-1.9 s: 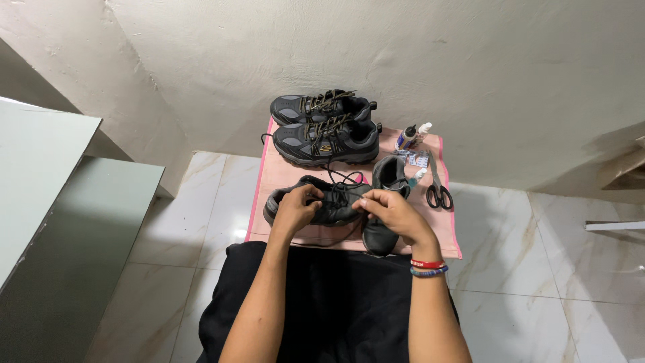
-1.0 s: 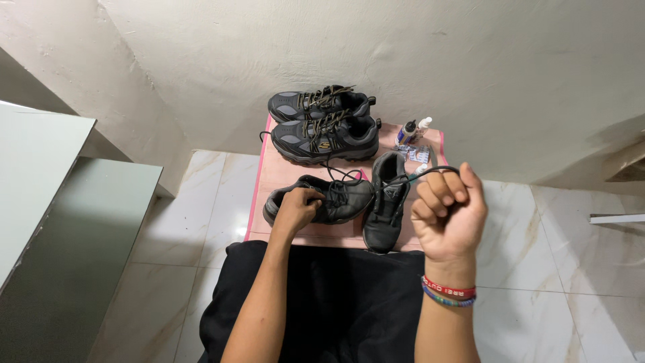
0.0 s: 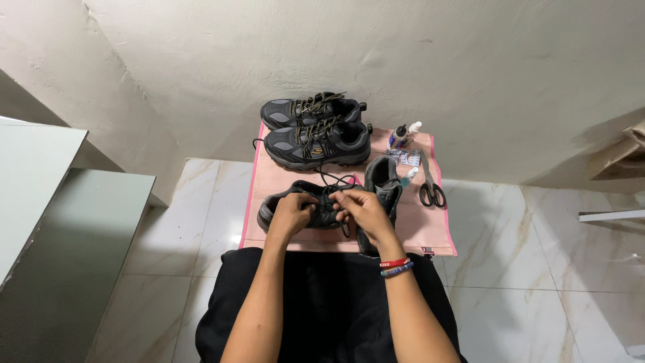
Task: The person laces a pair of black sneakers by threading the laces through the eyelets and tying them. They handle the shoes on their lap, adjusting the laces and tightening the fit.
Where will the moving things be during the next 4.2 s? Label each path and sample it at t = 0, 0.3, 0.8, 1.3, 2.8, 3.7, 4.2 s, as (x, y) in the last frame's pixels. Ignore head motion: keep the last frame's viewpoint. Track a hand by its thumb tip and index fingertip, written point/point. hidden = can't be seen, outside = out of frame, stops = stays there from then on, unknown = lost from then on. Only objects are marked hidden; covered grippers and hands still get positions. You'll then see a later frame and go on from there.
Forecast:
right hand: (336, 193)/(331, 197) (331, 208)/(333, 202) (326, 209)/(330, 209) (323, 215)/(324, 212) (325, 193)/(322, 192) (358, 171)/(357, 180) (320, 208)/(317, 202)

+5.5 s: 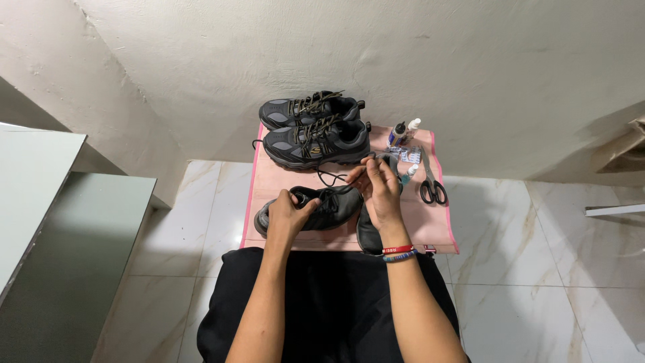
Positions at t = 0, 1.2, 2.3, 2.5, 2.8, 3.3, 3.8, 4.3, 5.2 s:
black shoelace: (338, 186) (339, 191) (343, 185) (346, 185) (343, 203) (344, 198) (331, 207) (326, 198) (348, 190)
left hand: (314, 203)/(295, 206) (301, 196)/(297, 209) (304, 202)/(298, 206) stops
right hand: (370, 159)/(362, 162) (349, 194)/(349, 208) (369, 152)/(367, 142) (376, 146)/(372, 138) (382, 142)/(381, 129) (384, 144)/(379, 138) (326, 214)/(329, 204) (328, 193)/(328, 190) (390, 145)/(395, 123)

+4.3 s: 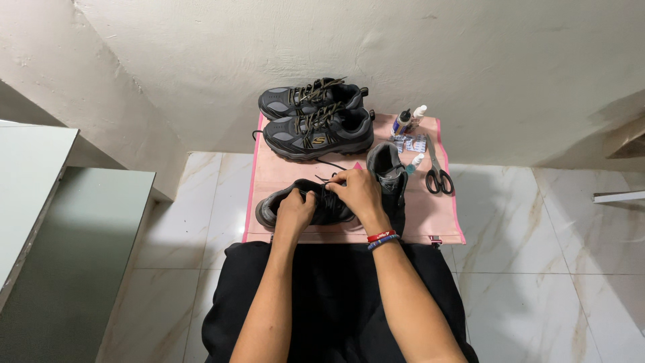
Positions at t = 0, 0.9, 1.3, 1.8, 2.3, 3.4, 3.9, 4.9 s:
black shoelace: (329, 190) (351, 183) (353, 185) (336, 199) (326, 200) (339, 189) (339, 187) (331, 182)
right hand: (331, 185)/(331, 181) (396, 134)/(400, 111) (405, 132)/(402, 119) (374, 147)/(366, 135) (324, 200)/(325, 199) (346, 174)/(340, 166) (351, 182)/(345, 174) (326, 174)/(328, 158)

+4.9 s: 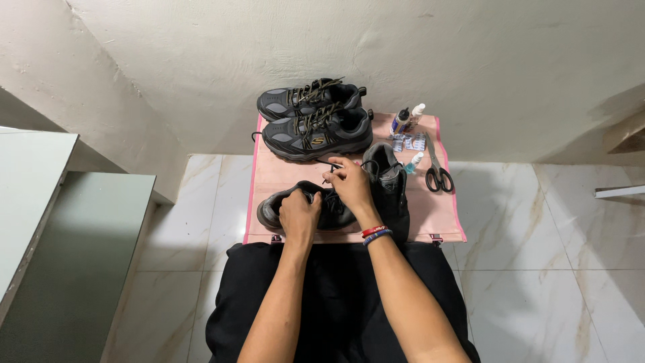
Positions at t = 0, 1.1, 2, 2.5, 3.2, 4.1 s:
black shoelace: (332, 183) (328, 197) (332, 180) (345, 186) (346, 206) (336, 195)
right hand: (326, 175)/(328, 159) (326, 189)/(316, 182) (323, 194)/(316, 194) (366, 172)/(370, 168) (380, 248)/(362, 240) (334, 178)/(343, 189)

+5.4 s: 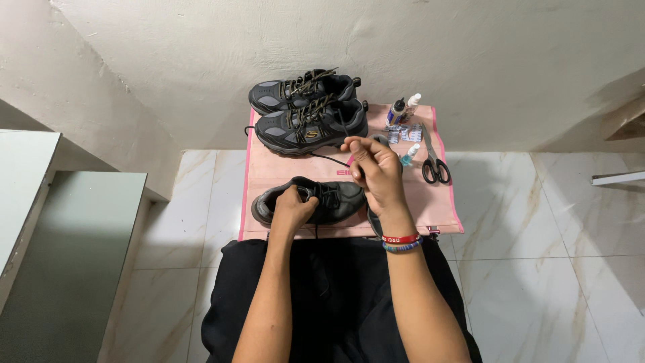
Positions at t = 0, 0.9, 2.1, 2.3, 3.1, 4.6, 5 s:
black shoelace: (335, 187) (329, 189) (321, 188) (321, 187) (317, 191) (319, 198) (315, 194)
left hand: (311, 199)/(303, 197) (308, 193)/(301, 195) (299, 192)/(309, 187) (300, 193)/(311, 187) (302, 190)/(306, 189) (308, 188)/(311, 189) (298, 186)/(309, 186)
right hand: (354, 141)/(347, 140) (334, 160)/(335, 149) (320, 171)/(314, 165) (319, 171)/(314, 166) (309, 176)/(304, 172) (312, 182)/(315, 193) (311, 189)/(312, 188)

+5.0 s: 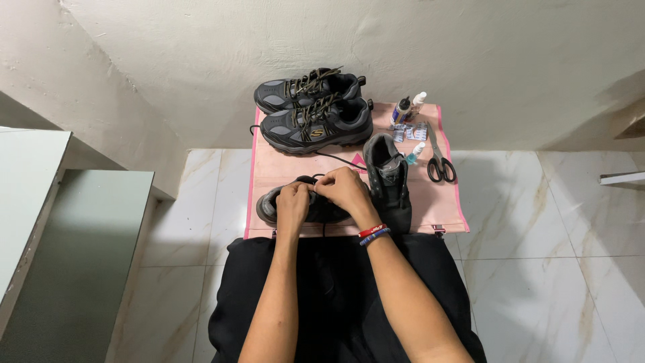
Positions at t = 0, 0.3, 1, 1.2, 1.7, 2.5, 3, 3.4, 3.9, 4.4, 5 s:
black shoelace: (321, 194) (320, 194) (326, 192) (325, 189) (326, 190) (333, 200) (323, 198) (324, 198) (323, 201) (337, 198) (347, 196)
left hand: (303, 185)/(315, 186) (305, 187)/(313, 185) (313, 185)/(314, 185) (314, 187)/(316, 188) (323, 190)/(324, 192) (318, 185)/(318, 189) (321, 185)/(317, 189) (317, 187)/(316, 191) (313, 189)/(314, 194) (311, 188)/(312, 196) (311, 183)/(311, 197)
right hand: (316, 188)/(317, 188) (319, 189)/(319, 189) (329, 201)/(336, 204) (334, 182)/(331, 177) (334, 176)/(329, 171) (340, 219)/(342, 219) (322, 186)/(323, 180) (328, 182)/(328, 184) (325, 211)/(330, 212) (344, 201)/(348, 212) (365, 190)/(368, 215)

